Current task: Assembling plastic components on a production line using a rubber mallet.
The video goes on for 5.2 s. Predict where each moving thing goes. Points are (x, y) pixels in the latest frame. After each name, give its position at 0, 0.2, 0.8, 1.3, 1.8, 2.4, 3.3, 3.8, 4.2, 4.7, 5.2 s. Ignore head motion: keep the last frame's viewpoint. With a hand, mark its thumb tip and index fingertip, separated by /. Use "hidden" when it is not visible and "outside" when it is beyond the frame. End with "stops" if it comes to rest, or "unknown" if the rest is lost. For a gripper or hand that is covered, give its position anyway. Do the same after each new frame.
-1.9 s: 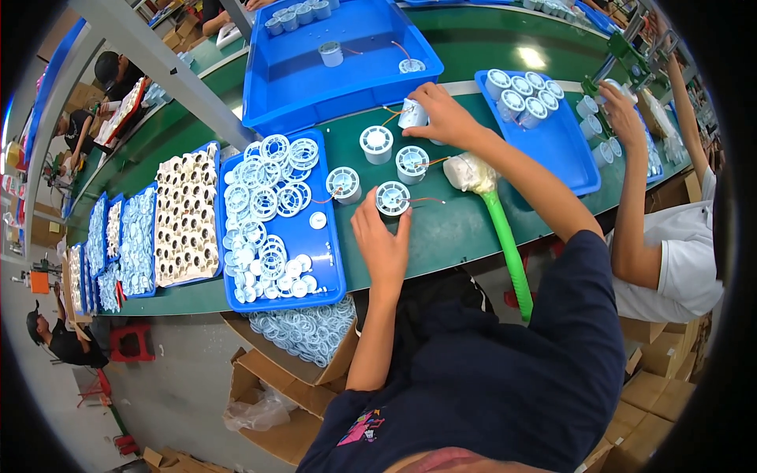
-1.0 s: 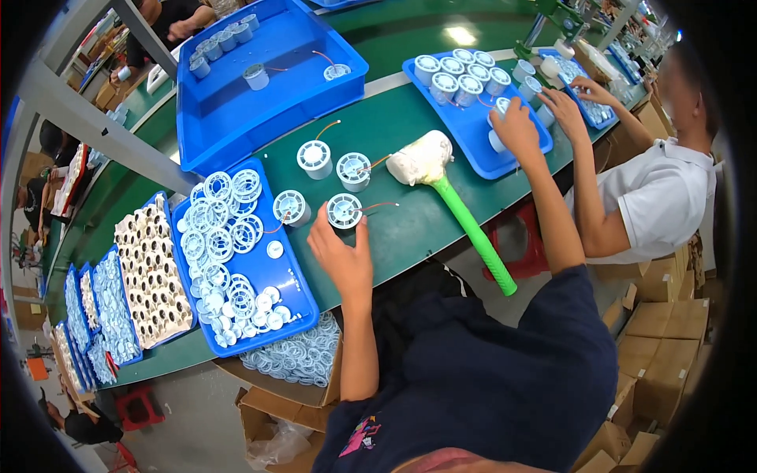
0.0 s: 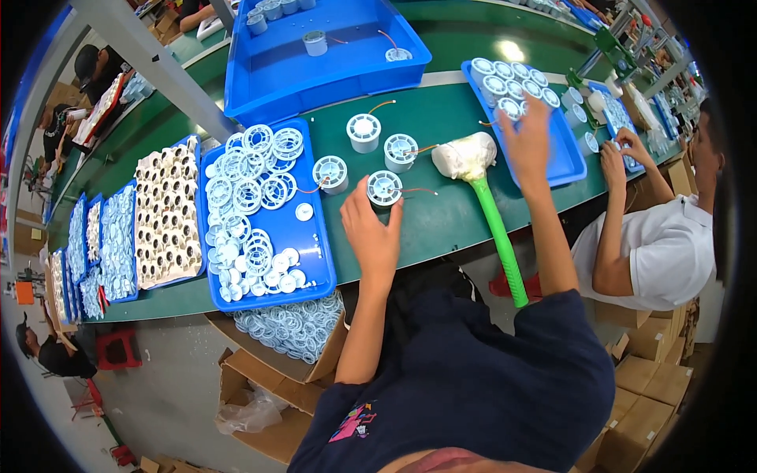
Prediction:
light blue cylindrical housing with wire: (363, 132) (363, 132) (553, 138) (541, 115) (541, 115) (541, 115) hidden hidden hidden hidden hidden
light blue cylindrical housing with wire: (383, 190) (380, 191) (376, 193) (385, 196) (389, 193) (390, 203) stops
small white round cap: (304, 212) (304, 212) (304, 212) (304, 212) (345, 195) (399, 175) (390, 197) stops
left hand: (399, 203)/(366, 179) (396, 202)/(364, 178) (394, 205)/(361, 179) (402, 209)/(364, 180) (402, 221)/(381, 194) (407, 215)/(374, 187) unknown
right hand: (501, 112)/(524, 90) (361, 150)/(355, 102) (542, 146)/(556, 136) (555, 127)/(568, 113) (312, 212)/(306, 205) (402, 173)/(394, 169) (394, 192)/(388, 184) (412, 205)/(407, 178) (444, 195)/(444, 169) (306, 346)/(306, 327) (278, 288)/(286, 268)

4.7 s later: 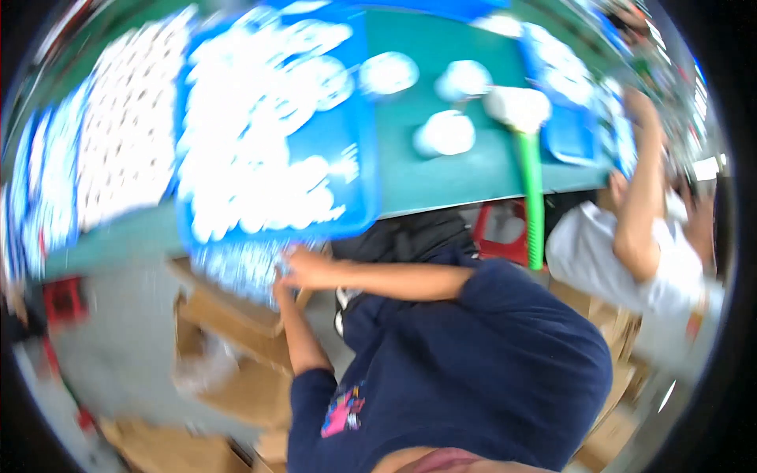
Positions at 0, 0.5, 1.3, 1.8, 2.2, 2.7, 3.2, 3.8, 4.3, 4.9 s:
bunch of light blue plastic rings: hidden hidden hidden hidden (286, 259) (276, 276) (242, 294) (211, 149) (280, 36) (264, 57)
left hand: (290, 239)/(281, 240) (306, 149)/(300, 151) (241, 189)/(242, 190) (271, 263)/(272, 269) (280, 259)/(284, 265) (265, 281)/(269, 275) (249, 304)/(238, 301) (230, 176)/(186, 171) (282, 56)/(250, 49) (277, 94)/(235, 75)
right hand: (279, 294)/(276, 271) (243, 222)/(253, 198) (232, 196)/(243, 189) (258, 246)/(270, 245) (279, 246)/(287, 244) (264, 276)/(273, 262) (251, 297)/(242, 276) (248, 163)/(236, 122) (290, 48)/(307, 32) (270, 43)/(305, 12)

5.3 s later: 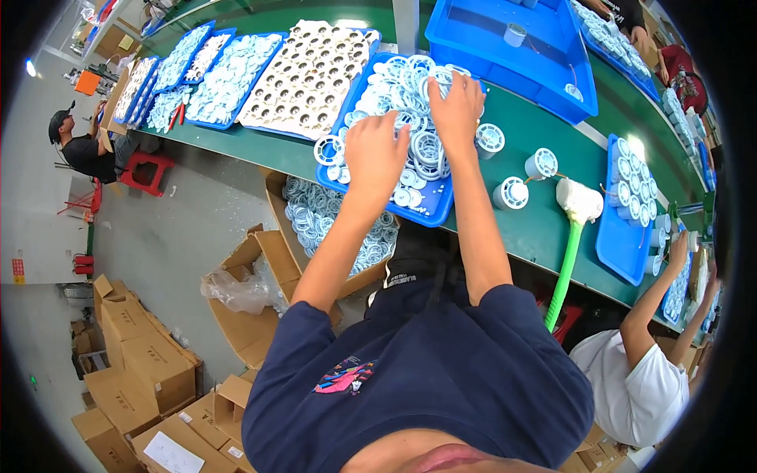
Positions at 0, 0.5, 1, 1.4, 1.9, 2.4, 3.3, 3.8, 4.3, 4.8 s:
bunch of light blue plastic rings: (414, 101) (404, 96) (411, 91) (437, 99) stops
left hand: (400, 128)/(385, 114) (352, 154)/(319, 140) (367, 146)/(337, 125) (425, 191)/(413, 159) (429, 230)/(414, 222) (428, 290)/(413, 293) (506, 229)/(488, 187) (517, 191)/(510, 168) (518, 203)/(514, 184) (511, 218)/(496, 176)
right hand: (430, 81)/(454, 72) (402, 84)/(433, 72) (385, 66)/(409, 55) (447, 128)/(471, 102) (520, 274)/(532, 262) (488, 279)/(494, 261) (543, 240)/(552, 225) (559, 161)/(562, 146) (583, 95)/(583, 90) (563, 83)/(569, 81)

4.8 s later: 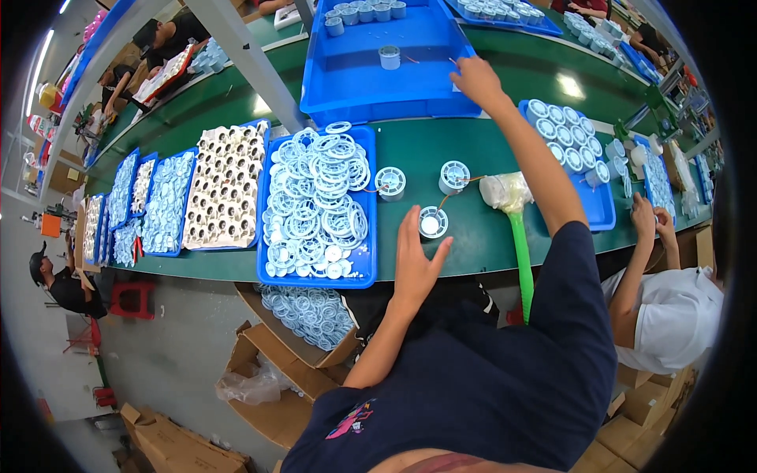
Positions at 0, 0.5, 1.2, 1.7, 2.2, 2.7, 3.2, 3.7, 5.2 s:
large deep blue plastic bin: (390, 63) (391, 59) (394, 59) (394, 58) (394, 58) (394, 56) (393, 55) (394, 46) (393, 39)
left hand: (448, 241)/(418, 210) (349, 90)/(332, 75) (334, 83)/(307, 78) (334, 83)/(307, 76) (333, 83)/(309, 76) (334, 82)/(308, 74) (334, 83)/(308, 73) (332, 85)/(306, 75) (328, 79)/(304, 78)
right hand: (457, 80)/(463, 74) (474, 78)/(482, 73) (476, 75)/(482, 74) (477, 76)/(484, 75) stops

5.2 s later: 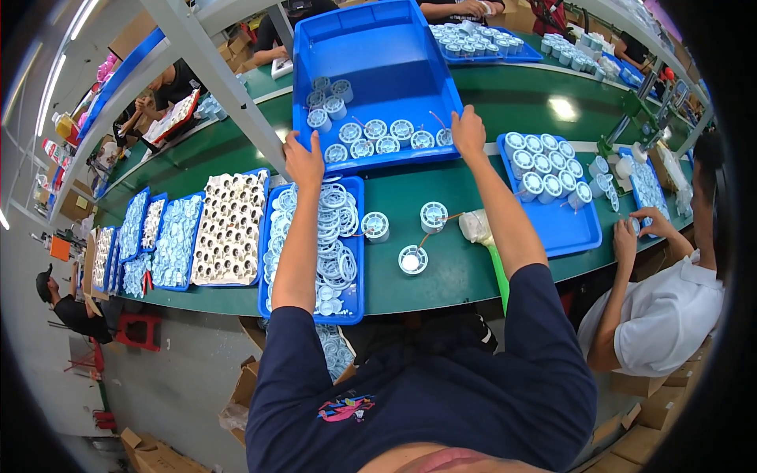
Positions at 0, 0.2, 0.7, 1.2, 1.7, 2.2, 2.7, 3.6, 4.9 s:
light blue cylindrical housing with wire: (413, 260) (413, 260) (413, 260) (413, 260) (412, 262) (420, 259) (410, 271) (419, 282) (423, 282)
small white round cap: (409, 263) (409, 263) (409, 263) (409, 263) (411, 266) (413, 268) (415, 271) (424, 284) (429, 280)
large deep blue plastic bin: (373, 90) (373, 91) (378, 105) (381, 140) stops
light blue spoked plastic ring: hidden hidden hidden hidden hidden (352, 262) (450, 247) (428, 285) (428, 281)
left hand: (315, 133)/(294, 132) (315, 134)/(295, 134) (318, 128)/(300, 130) (367, 183)/(349, 171) (431, 270)/(399, 241) (438, 268)/(410, 240) (435, 278)/(399, 251) (434, 295)/(403, 264) (440, 295)/(412, 269)
right hand: (452, 113)/(463, 115) (452, 114)/(463, 116) (454, 114)/(461, 115) (435, 127)/(441, 117) (411, 266)/(409, 253) (359, 278)/(349, 250) (440, 258)/(455, 235) (420, 300)/(437, 268) (451, 269)/(468, 244)

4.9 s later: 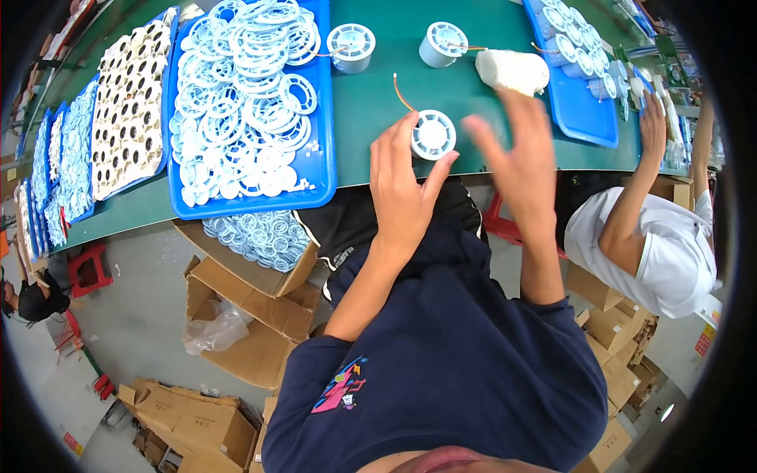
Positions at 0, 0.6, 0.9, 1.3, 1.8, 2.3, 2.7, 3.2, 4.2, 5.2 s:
light blue cylindrical housing with wire: (432, 136) (433, 134) (432, 133) (433, 140) (434, 132) (429, 140) (419, 138) (559, 94) (577, 90) (577, 90)
light blue cylindrical housing with wire: (442, 45) (442, 45) (442, 45) (442, 45) (442, 45) (442, 45) (442, 45) (442, 45) (429, 102) (430, 124)
small white round cap: (434, 135) (435, 131) (436, 129) (438, 128) (441, 126) (433, 135) (420, 134) (567, 95) (583, 89) (583, 89)
light blue spoked plastic ring: (434, 135) (435, 131) (436, 130) (438, 128) (440, 127) (433, 136) (421, 134) (567, 95) (583, 89) (583, 89)
white-headed mallet with green handle: (516, 85) (529, 161) (533, 136) (480, 141) (520, 203) (519, 152) (511, 120) (522, 124) stops
left hand: (448, 157)/(413, 114) (449, 155)/(418, 112) (446, 155)/(415, 109) (447, 151)/(381, 99) (446, 152)/(395, 101) (439, 162)/(410, 118) (429, 159)/(399, 121) (491, 133)/(478, 77) (447, 115)/(411, 75) (443, 144)/(431, 98)
right hand: (472, 123)/(498, 92) (519, 170)/(518, 148) (518, 149)/(522, 130) (479, 161)/(480, 100) (508, 215)/(516, 187) (512, 164)/(519, 128) (505, 128)/(525, 95) (544, 96)/(566, 74) (465, 164)/(461, 143) (460, 117)/(446, 111)

